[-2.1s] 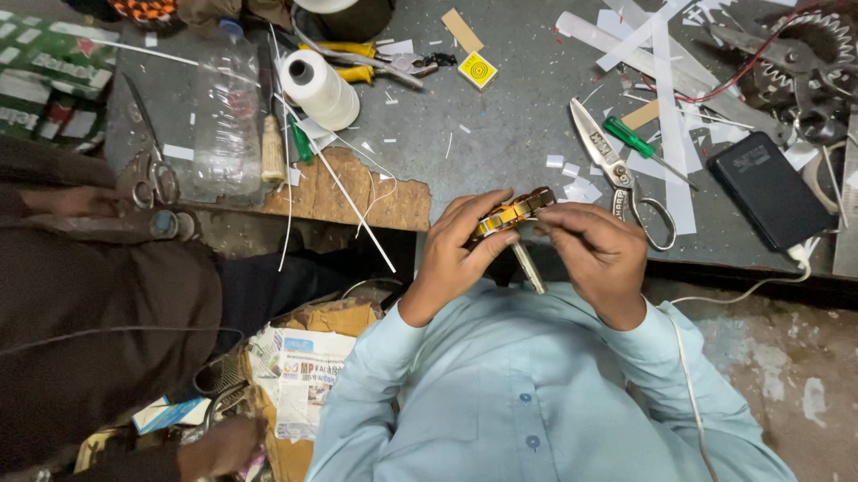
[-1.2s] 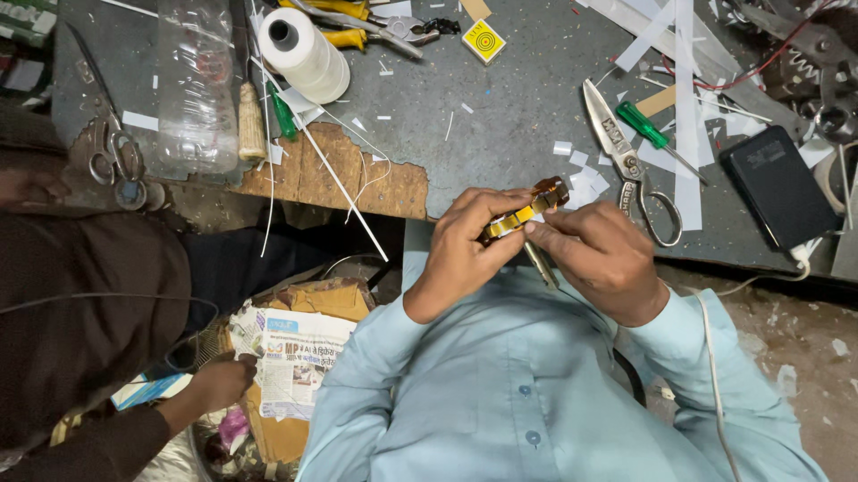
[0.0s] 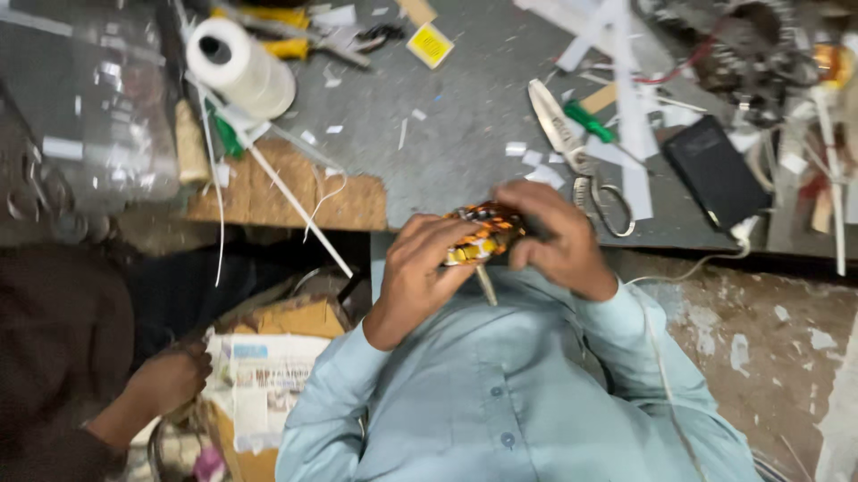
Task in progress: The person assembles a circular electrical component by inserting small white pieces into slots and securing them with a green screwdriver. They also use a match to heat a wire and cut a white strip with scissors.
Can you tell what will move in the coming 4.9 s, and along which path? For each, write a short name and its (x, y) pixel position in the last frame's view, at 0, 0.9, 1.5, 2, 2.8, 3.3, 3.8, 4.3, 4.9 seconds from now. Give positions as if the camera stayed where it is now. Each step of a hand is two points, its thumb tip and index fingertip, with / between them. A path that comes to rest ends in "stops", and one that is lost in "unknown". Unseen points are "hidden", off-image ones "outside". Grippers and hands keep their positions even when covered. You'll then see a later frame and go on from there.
copper-wound circular stator with shaft: (483, 234) (469, 215) (480, 216) (480, 212) (477, 219) (478, 216) (477, 215) (471, 233) (461, 236)
green-handled screwdriver: (599, 130) (532, 212) (583, 230) (618, 134) (565, 141) stops
small white insulation piece: hidden hidden hidden hidden (526, 227) (497, 222) (491, 221) (483, 247) hidden
left hand: (472, 263)/(470, 225) (481, 237)/(470, 189) (486, 233)/(475, 199) (479, 235)/(469, 197) (478, 242)/(467, 205) (483, 239)/(472, 203) (482, 237)/(476, 203) (482, 262)/(474, 235) (480, 260)/(467, 239)
right hand: (507, 259)/(510, 201) (521, 223)/(519, 198) (561, 237)/(562, 231) (620, 147)/(632, 129) (537, 230)/(530, 220) (522, 225)/(514, 216) (497, 237)/(493, 225) (490, 260)/(490, 226) (487, 245)/(488, 217)

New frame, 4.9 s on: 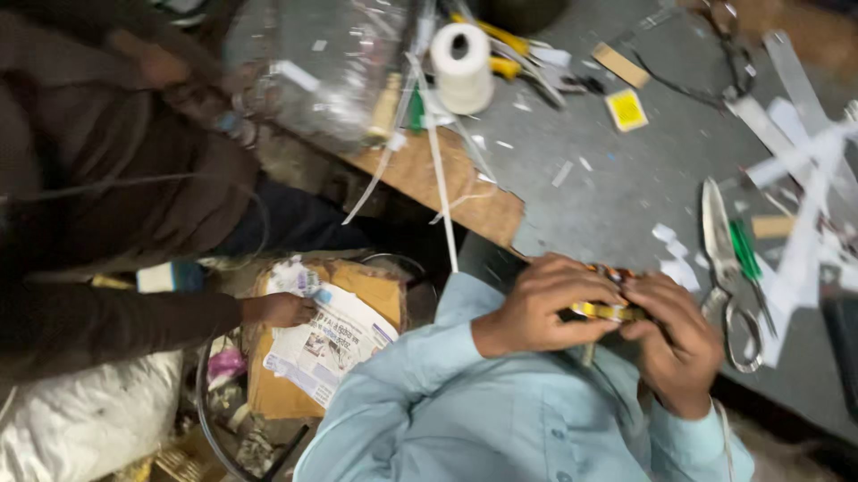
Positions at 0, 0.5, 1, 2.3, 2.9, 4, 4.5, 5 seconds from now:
copper-wound circular stator with shaft: (602, 295) (611, 268) (615, 271) (625, 278) (631, 283) (633, 286) (619, 308) (604, 299)
green-handled screwdriver: (748, 262) (748, 262) (828, 274) (805, 324) (747, 280) stops
small white insulation piece: hidden hidden hidden hidden (640, 318) (641, 299) (623, 322) (612, 327)
left hand: (611, 325)/(614, 300) (608, 288)/(615, 255) (605, 298)/(621, 254) (623, 295)/(633, 262) (618, 305)/(628, 268) (629, 303)/(633, 277) (616, 333)/(626, 299) (606, 341)/(619, 309)
right hand: (620, 315)/(634, 292) (692, 268)/(701, 243) (781, 284)/(813, 284) (809, 314)/(820, 310) (636, 333)/(644, 321) (647, 316)/(653, 310) (625, 333)/(637, 294) (611, 342)/(627, 310)

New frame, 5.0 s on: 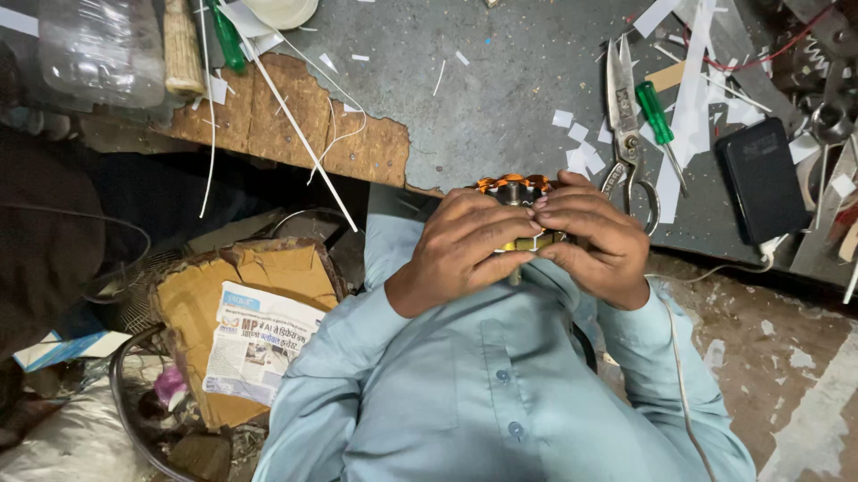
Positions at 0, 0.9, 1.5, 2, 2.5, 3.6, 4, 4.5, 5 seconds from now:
copper-wound circular stator with shaft: (517, 214) (548, 187) (552, 189) (552, 187) (542, 189) (551, 192) (553, 196) (551, 191) (535, 212)
green-handled screwdriver: (660, 126) (722, 159) (644, 247) (681, 247) (701, 101) (688, 100) stops
small white insulation piece: hidden hidden hidden hidden hidden (575, 198) (568, 209) (566, 201) (537, 231)
left hand: (532, 259)/(534, 223) (544, 215)/(546, 165) (551, 210)/(555, 168) (551, 209)/(553, 171) (532, 217)/(530, 176) (549, 220)/(548, 178) (555, 221)/(555, 182) (552, 216)/(555, 178) (541, 246)/(544, 213)
right hand: (538, 257)/(545, 217) (735, 186)/(734, 150) (617, 247)/(641, 223) (650, 227)/(671, 205) (709, 132)/(727, 109) (600, 214)/(598, 199) (590, 220)/(591, 213) (562, 228)/(567, 218) (548, 239)/(556, 203)

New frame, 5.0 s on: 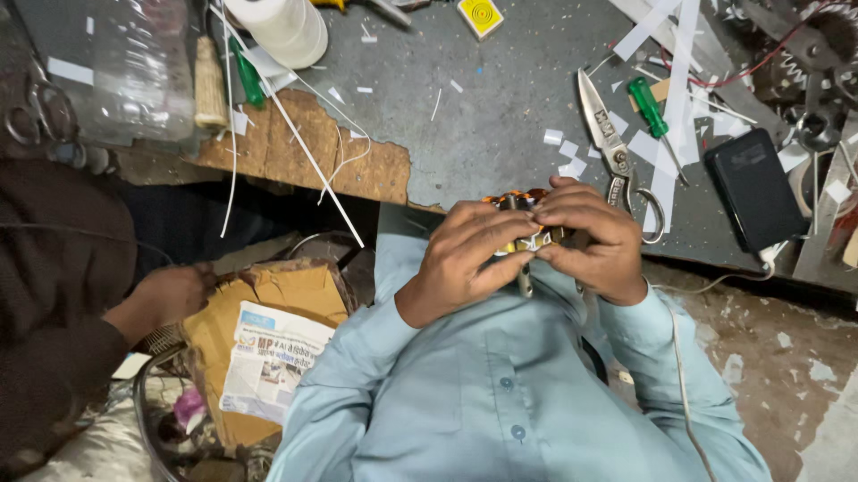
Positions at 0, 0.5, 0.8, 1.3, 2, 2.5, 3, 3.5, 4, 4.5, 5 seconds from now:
copper-wound circular stator with shaft: (523, 225) (524, 230) (541, 186) (543, 169) (545, 175) (542, 173) (538, 178) (540, 178) (537, 179) stops
green-handled screwdriver: (654, 119) (654, 119) (654, 119) (686, 116) (637, 207) (591, 251) (646, 129) stops
small white insulation piece: hidden hidden hidden hidden hidden hidden hidden (585, 215) (563, 183) (552, 191) (553, 192)
left hand: (530, 257)/(530, 225) (527, 261)/(528, 227) (532, 205)/(537, 169) (538, 187)/(547, 138) (546, 196)/(545, 154) (543, 190)/(543, 151) (532, 203)/(531, 161) (535, 204)/(535, 162) (537, 201)/(537, 160) (539, 205)/(539, 167) (540, 205)/(537, 169)
right hand: (538, 251)/(543, 216) (538, 266)/(538, 219) (661, 139)/(662, 123) (669, 131)/(694, 96) (625, 206)/(660, 187) (591, 238)/(608, 229) (676, 143)/(671, 127) (595, 223)/(596, 214) (589, 190)/(584, 175) (555, 209)/(562, 199) (566, 206)/(565, 194)

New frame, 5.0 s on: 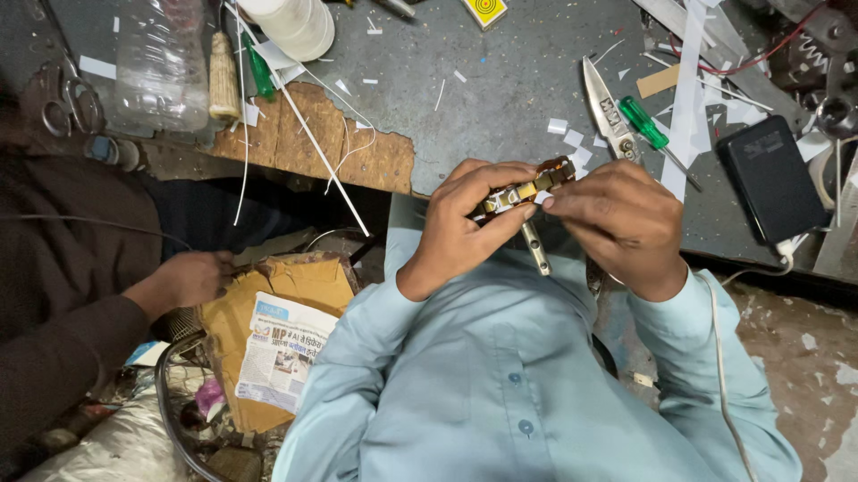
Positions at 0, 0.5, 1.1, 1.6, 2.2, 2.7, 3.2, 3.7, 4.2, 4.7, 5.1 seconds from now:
copper-wound circular stator with shaft: (524, 190) (524, 186) (505, 199) (505, 201) (510, 199) (515, 198) (505, 215) (498, 227) (515, 198) (532, 179) (525, 183)
green-handled screwdriver: (653, 133) (653, 133) (653, 133) (653, 133) (653, 133) (653, 133) (653, 133) (653, 133) (628, 112) (714, 163) (579, 183)
small white insulation piece: (543, 198) (543, 195) (511, 221) (534, 206) (521, 215) (523, 210) (516, 227) hidden hidden hidden hidden
left hand: (530, 210)/(527, 175) (521, 210)/(508, 186) (501, 226)/(497, 213) (506, 232)/(497, 176) (510, 226)/(507, 184) (509, 222)/(515, 181) (519, 244)/(511, 209) (518, 277)/(513, 246) (516, 222)/(505, 181) (532, 210)/(527, 159) (530, 209)/(527, 156)
right hand: (556, 213)/(554, 201) (565, 205)/(561, 195) (517, 229)/(523, 224) (547, 206)/(551, 201) (534, 220)/(534, 215) (515, 226)/(521, 222) (519, 237)/(526, 199) (524, 268)/(525, 231) (615, 159)/(618, 137) (674, 167)/(691, 149) (558, 198)/(568, 164)

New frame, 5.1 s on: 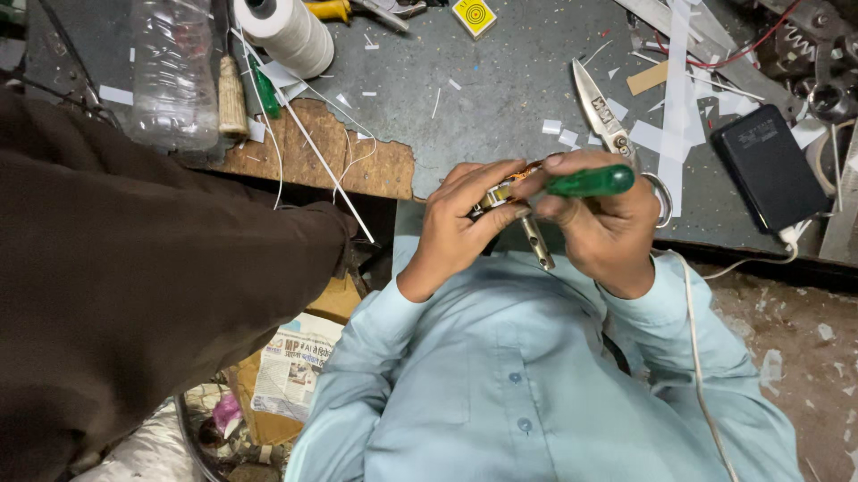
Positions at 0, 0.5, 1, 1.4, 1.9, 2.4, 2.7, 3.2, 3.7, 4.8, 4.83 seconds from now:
copper-wound circular stator with shaft: (516, 187) (510, 196) (523, 188) (527, 194) (522, 191) (523, 192) (524, 192) (523, 191) (524, 204) (524, 191) (521, 186)
green-handled screwdriver: (571, 185) (568, 200) (670, 183) (756, 157) (654, 96) stops
small white insulation piece: hidden hidden hidden hidden hidden hidden (547, 201) (537, 202) (531, 215) hidden hidden
left hand: (523, 213)/(516, 161) (524, 212)/(523, 165) (527, 207)/(522, 172) (530, 215)/(525, 176) (517, 216)/(511, 177) (522, 216)/(515, 176) (526, 214)/(516, 174) (527, 212)/(519, 183) (527, 230)/(521, 186) (518, 214)/(509, 178) (517, 208)/(506, 172)
right hand: (547, 201)/(553, 167) (562, 198)/(549, 171) (645, 196)/(664, 157) (715, 144)/(703, 152) (586, 211)/(587, 184) (556, 231)/(558, 217) (566, 207)/(567, 197) (554, 217)/(550, 203) (540, 222)/(536, 178) (596, 154)/(594, 120) (610, 138)/(615, 109)

